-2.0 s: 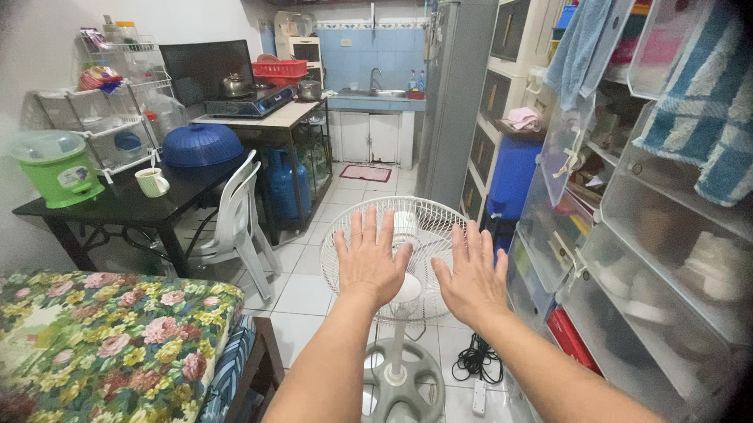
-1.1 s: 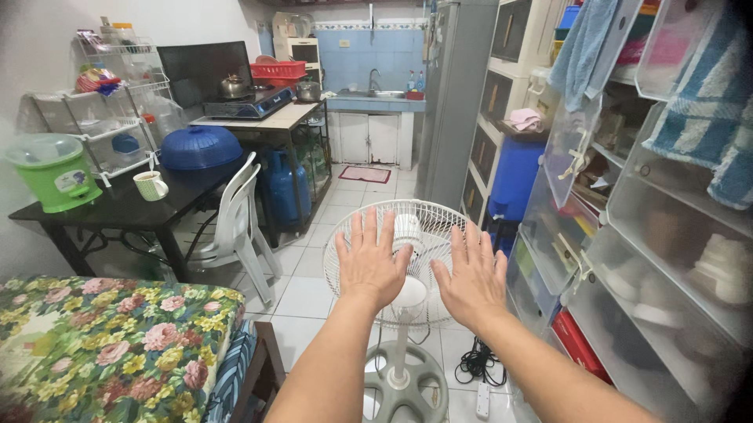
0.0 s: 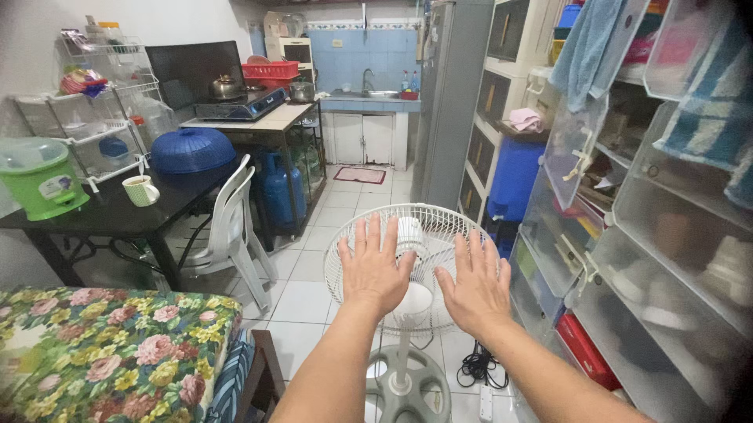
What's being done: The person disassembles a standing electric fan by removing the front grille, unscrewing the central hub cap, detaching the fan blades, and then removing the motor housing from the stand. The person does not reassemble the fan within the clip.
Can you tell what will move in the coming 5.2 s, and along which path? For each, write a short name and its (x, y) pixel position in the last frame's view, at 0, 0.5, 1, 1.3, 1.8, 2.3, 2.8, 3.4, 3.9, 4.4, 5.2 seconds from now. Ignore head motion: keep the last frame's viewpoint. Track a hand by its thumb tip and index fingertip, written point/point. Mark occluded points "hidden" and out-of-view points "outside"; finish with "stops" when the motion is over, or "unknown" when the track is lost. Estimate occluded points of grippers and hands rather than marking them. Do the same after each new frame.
left hand: (412, 253)/(391, 217) (410, 242)/(394, 211) (411, 183)/(410, 187) (412, 216)/(411, 214) (401, 247)/(395, 247) (409, 229)/(408, 234) (418, 217)/(408, 220) (465, 217)/(459, 224) (516, 242)/(509, 238) (529, 265)/(524, 261) (511, 241)/(509, 239)
right hand: (439, 271)/(461, 236) (426, 252)/(446, 219) (420, 178)/(419, 183) (425, 213)/(423, 216) (424, 239)/(425, 242) (428, 200)/(427, 203) (439, 218)/(436, 219) (454, 193)/(452, 197) (515, 241)/(515, 247) (521, 280)/(522, 287) (524, 234)/(515, 235)

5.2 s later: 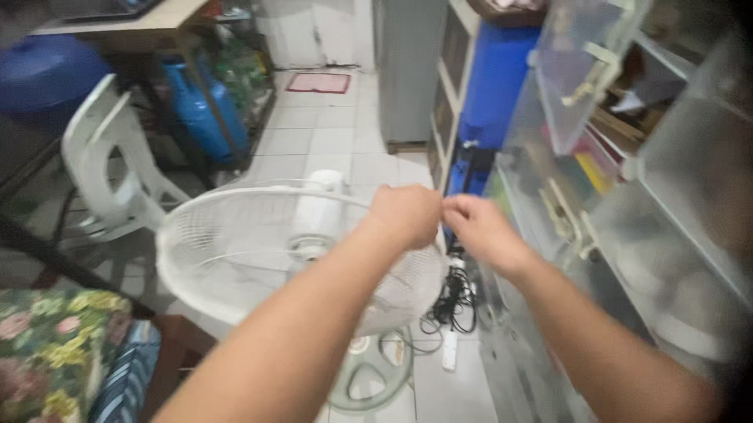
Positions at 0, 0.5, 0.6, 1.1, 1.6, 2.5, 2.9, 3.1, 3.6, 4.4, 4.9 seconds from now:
left hand: (424, 226)/(425, 220) (167, 201)/(175, 190) (133, 205)/(140, 207) (179, 258)/(177, 269) (165, 260)/(182, 263) (160, 244)/(177, 254) (158, 238)/(178, 247) (150, 233)/(176, 240) (190, 309)/(199, 316) (379, 326)/(381, 316) (389, 320)/(391, 304)
right hand: (445, 213)/(436, 210) (169, 186)/(172, 183) (148, 211)/(153, 208) (184, 256)/(193, 251) (156, 284)/(169, 263) (176, 265)/(177, 254) (178, 262)/(172, 254) (151, 260)/(142, 247) (185, 371)/(177, 365) (397, 306)/(391, 301) (398, 309)/(391, 306)

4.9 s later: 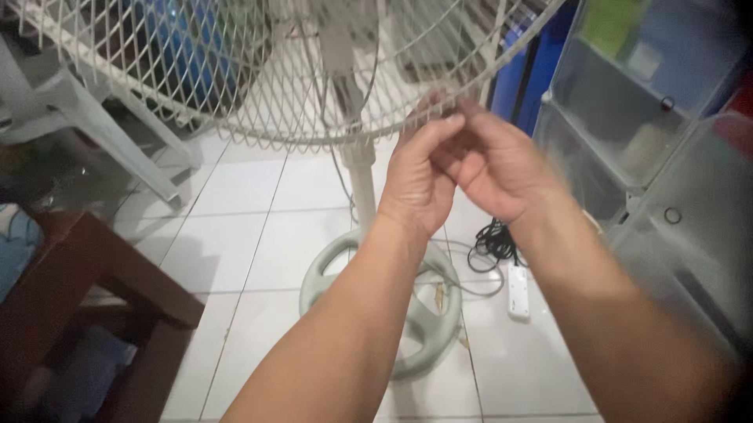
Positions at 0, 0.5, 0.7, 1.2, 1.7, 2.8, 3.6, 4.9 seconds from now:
white wire front fan grille: (294, 41) (294, 41) (294, 41) outside outside outside outside outside
left hand: (452, 119)/(451, 94) (444, 124)/(451, 108) (413, 156)/(410, 126) (230, 148)/(266, 134) (145, 110)/(186, 115) (107, 61)/(198, 98) (152, 64)/(185, 103) unknown
right hand: (471, 102)/(451, 99) (458, 116)/(444, 115) (446, 158)/(432, 147) (439, 113)/(412, 97) (503, 87)/(463, 61) (547, 18)/(501, 24) (564, 31)/(515, 20) (339, 49)/(326, 35)

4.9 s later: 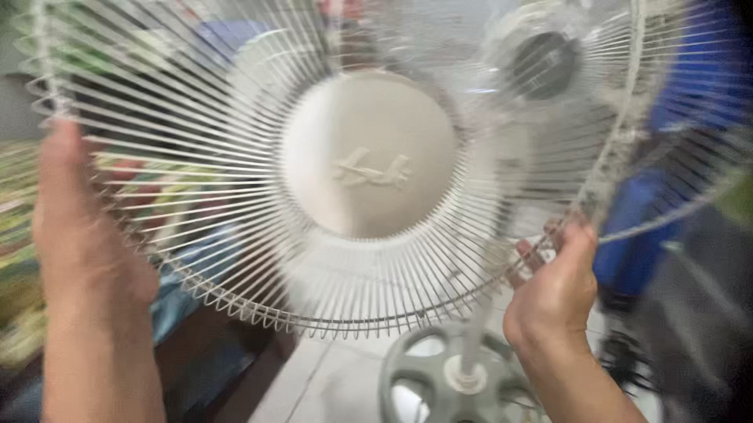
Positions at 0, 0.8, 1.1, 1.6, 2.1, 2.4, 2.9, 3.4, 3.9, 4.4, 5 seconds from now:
white wire front fan grille: (367, 155) outside outside hidden hidden hidden hidden hidden hidden hidden hidden
clear plastic fan blades: (529, 59) (529, 59) (529, 59) (529, 59) (529, 59) (529, 59) (529, 59) (529, 59) (512, 102) (515, 118) (514, 112)
black hub cap: (544, 66) hidden hidden hidden hidden hidden hidden hidden (533, 121) (555, 95) (549, 110)
left hand: (64, 130)/(105, 147) outside outside unknown
right hand: (593, 227)/(561, 210) outside/(88, 375) outside unknown

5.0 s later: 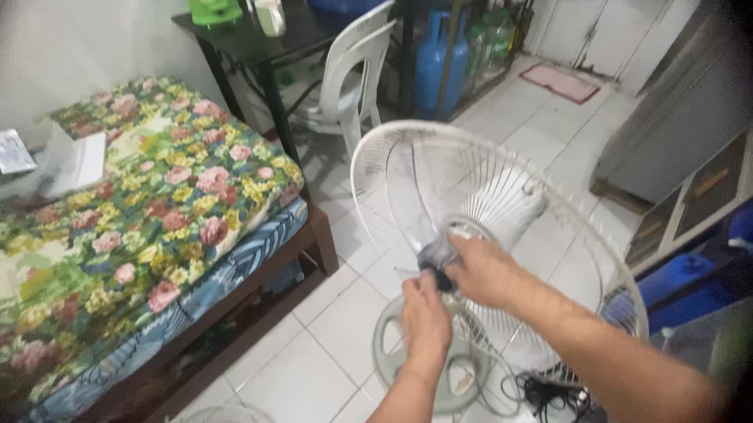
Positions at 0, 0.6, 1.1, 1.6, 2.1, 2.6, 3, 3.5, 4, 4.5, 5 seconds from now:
clear plastic fan blades: (438, 254) (440, 258) (434, 253) (445, 258) (465, 261) (450, 242) (463, 265) (451, 256) (456, 265) stops
left hand: (426, 271)/(425, 279) (419, 263)/(432, 283) (416, 269)/(433, 293) (427, 240)/(403, 233) (464, 279)/(490, 262) (460, 246)/(457, 224) (465, 262)/(467, 251) (449, 272)/(458, 258) (474, 276)/(470, 269) (472, 277)/(472, 271) (478, 270)/(481, 263)
right hand: (450, 263)/(449, 233) (443, 259)/(455, 241) (444, 263)/(453, 243) (445, 260)/(453, 250) (429, 322)/(423, 318) (446, 273)/(436, 268) (453, 272)/(442, 271) (459, 288)/(449, 280) (462, 292)/(456, 302) (451, 280)/(451, 293) (470, 298)/(451, 284)

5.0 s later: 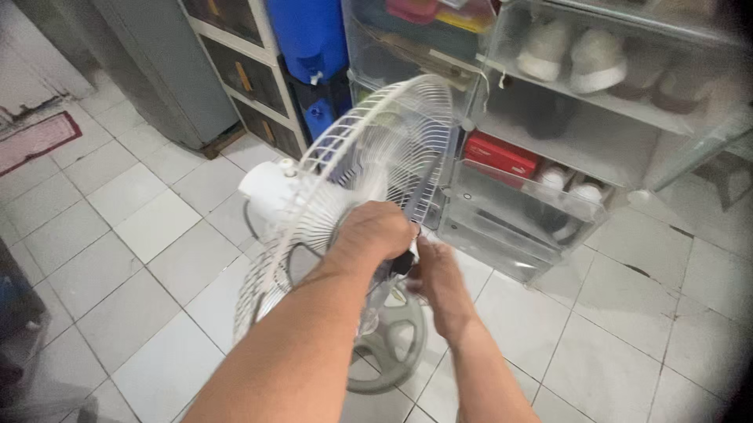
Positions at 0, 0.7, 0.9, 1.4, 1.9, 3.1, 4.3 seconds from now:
clear plastic fan blades: (386, 253) (384, 255) (383, 254) (382, 260) (382, 262) (474, 287) outside
black hub cap: (402, 263) (403, 265) (402, 262) (402, 269) (400, 270) (495, 278) (480, 384)
left hand: (416, 225)/(396, 225) (417, 225)/(394, 229) (415, 225)/(394, 227) (415, 229)/(391, 231) (413, 229)/(393, 231) (489, 269)/(470, 268) (473, 406)/outside
right hand: (431, 241)/(410, 260) (426, 257)/(409, 268) (417, 262)/(408, 264) (424, 267)/(421, 254) (402, 263)/(403, 261) (491, 254)/(479, 269) (454, 398)/(462, 417)

